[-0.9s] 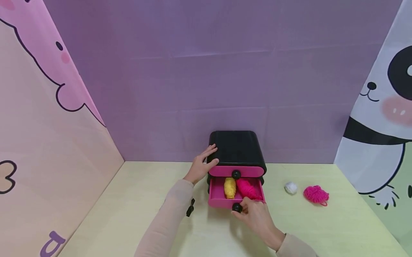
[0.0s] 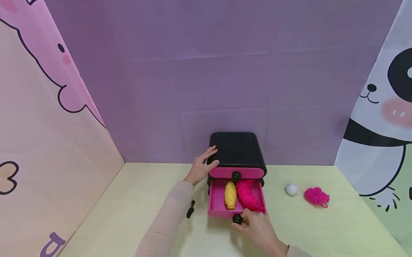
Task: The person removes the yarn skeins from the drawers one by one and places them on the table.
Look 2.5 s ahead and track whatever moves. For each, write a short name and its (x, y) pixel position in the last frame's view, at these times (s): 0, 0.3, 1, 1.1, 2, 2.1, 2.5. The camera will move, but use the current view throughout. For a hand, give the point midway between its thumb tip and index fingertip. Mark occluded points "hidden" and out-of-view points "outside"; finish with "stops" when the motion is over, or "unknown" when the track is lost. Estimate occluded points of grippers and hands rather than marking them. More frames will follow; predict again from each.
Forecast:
right hand: (231, 222) (231, 223) (232, 220) (233, 218) (237, 192) (236, 193) (233, 194)

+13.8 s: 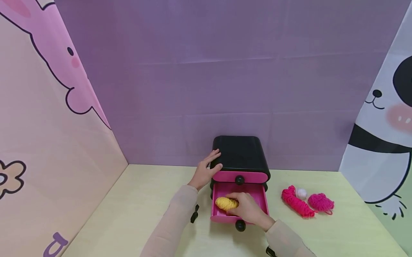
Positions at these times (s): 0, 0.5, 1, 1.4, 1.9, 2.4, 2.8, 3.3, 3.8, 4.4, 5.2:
yellow yarn skein: (229, 204) (229, 203) (236, 203) (245, 203) (261, 202) (274, 202) (289, 202) (309, 203) (324, 208) (325, 214) (327, 217)
right hand: (219, 202) (219, 202) (226, 201) (234, 202) (249, 200) (262, 200) (277, 200) (297, 202) (312, 205) (315, 211) (316, 213)

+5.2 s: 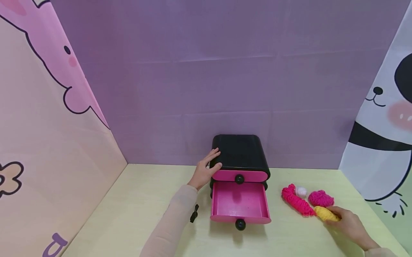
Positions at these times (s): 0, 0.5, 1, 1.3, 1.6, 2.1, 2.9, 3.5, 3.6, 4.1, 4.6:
right hand: (316, 212) (316, 212) (318, 211) (316, 207) (301, 206) (275, 213) (242, 225) (233, 226) (232, 226) (233, 225) (233, 217)

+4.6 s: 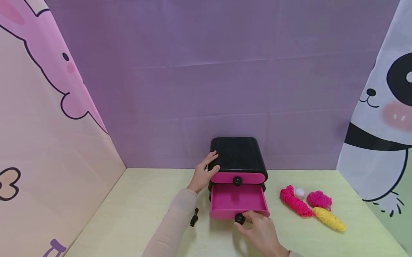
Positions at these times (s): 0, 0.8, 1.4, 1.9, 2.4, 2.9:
pink middle drawer with black knob: (239, 206) (238, 199) (237, 194) (237, 191) stops
right hand: (231, 220) (231, 207) (230, 197) (229, 193) stops

